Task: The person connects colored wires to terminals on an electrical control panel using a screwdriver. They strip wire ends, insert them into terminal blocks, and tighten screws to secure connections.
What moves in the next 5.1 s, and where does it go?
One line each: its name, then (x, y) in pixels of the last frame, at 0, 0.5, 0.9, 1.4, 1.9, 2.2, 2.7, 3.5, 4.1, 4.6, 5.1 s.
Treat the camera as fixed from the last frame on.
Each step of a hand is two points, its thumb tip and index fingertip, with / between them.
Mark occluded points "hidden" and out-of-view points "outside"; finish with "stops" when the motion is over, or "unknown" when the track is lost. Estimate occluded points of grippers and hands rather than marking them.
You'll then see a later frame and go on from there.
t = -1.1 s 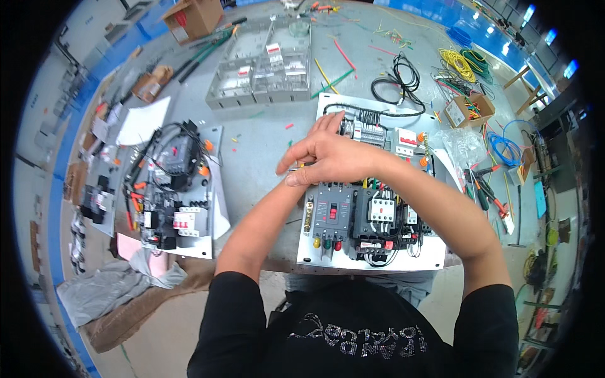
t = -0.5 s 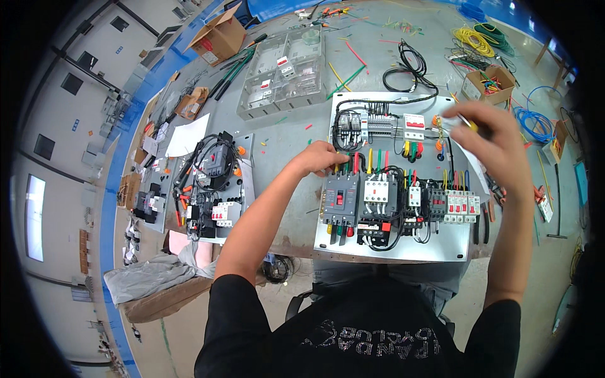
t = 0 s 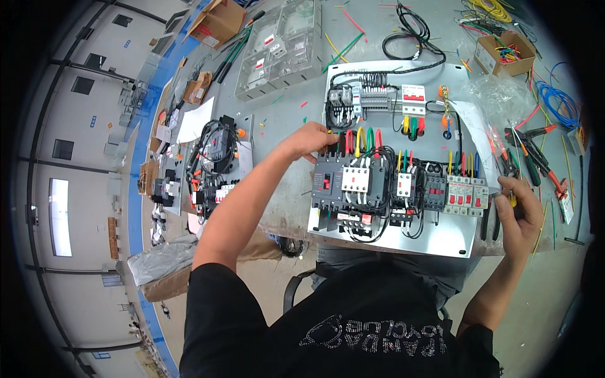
yellow-handled screwdriver: (510, 198) (528, 221) (528, 242) (530, 237) (552, 170) stops
thin green tubing piece: (553, 225) (553, 225) (553, 225) (553, 225) (553, 225) (553, 225) (553, 225) (553, 225) (553, 225) (547, 228) (541, 225)
left hand: (341, 138)/(332, 146) (335, 132)/(324, 129) (372, 139)/(363, 127) (354, 132)/(352, 122) (289, 204)/(287, 194) (287, 253)/(295, 244) outside outside outside (414, 347)/(432, 338) (401, 326)/(412, 321)
right hand: (499, 200)/(504, 180) (518, 221)/(526, 202) (523, 243)/(532, 227) (522, 227)/(530, 213) (552, 173)/(555, 170) (553, 166)/(555, 163) (555, 177)/(558, 173) (538, 192)/(541, 185) (535, 217)/(538, 220) (548, 223)/(552, 226) (537, 233)/(541, 240)

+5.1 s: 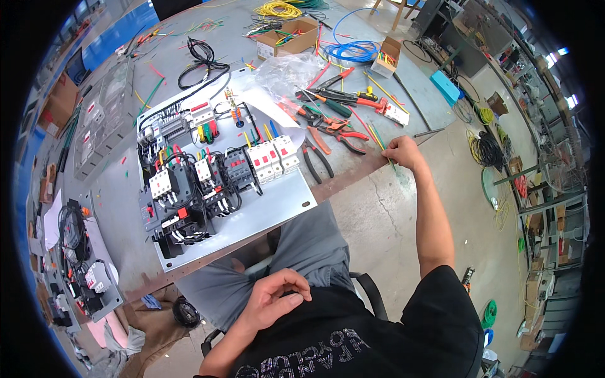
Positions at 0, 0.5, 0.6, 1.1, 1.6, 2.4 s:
thin yellow tubing piece: (382, 146) (378, 141) (378, 141) (375, 151) (372, 134) (277, 240)
thin green tubing piece: (380, 145) (378, 142) (379, 142) (378, 143) (372, 131) (283, 232)
thin red tubing piece: (363, 125) (363, 125) (360, 120) (354, 140) (348, 136) (275, 301)
left hand: (299, 299)/(306, 288) (299, 290)/(303, 284) (299, 289)/(303, 283) (302, 260)/(305, 256) (311, 245)/(313, 239) (292, 240)/(303, 232)
right hand: (383, 153)/(391, 155) (370, 132)/(377, 133) (369, 132)/(376, 135) (372, 136)/(378, 145) (370, 134)/(374, 134) (302, 243)/(292, 232)

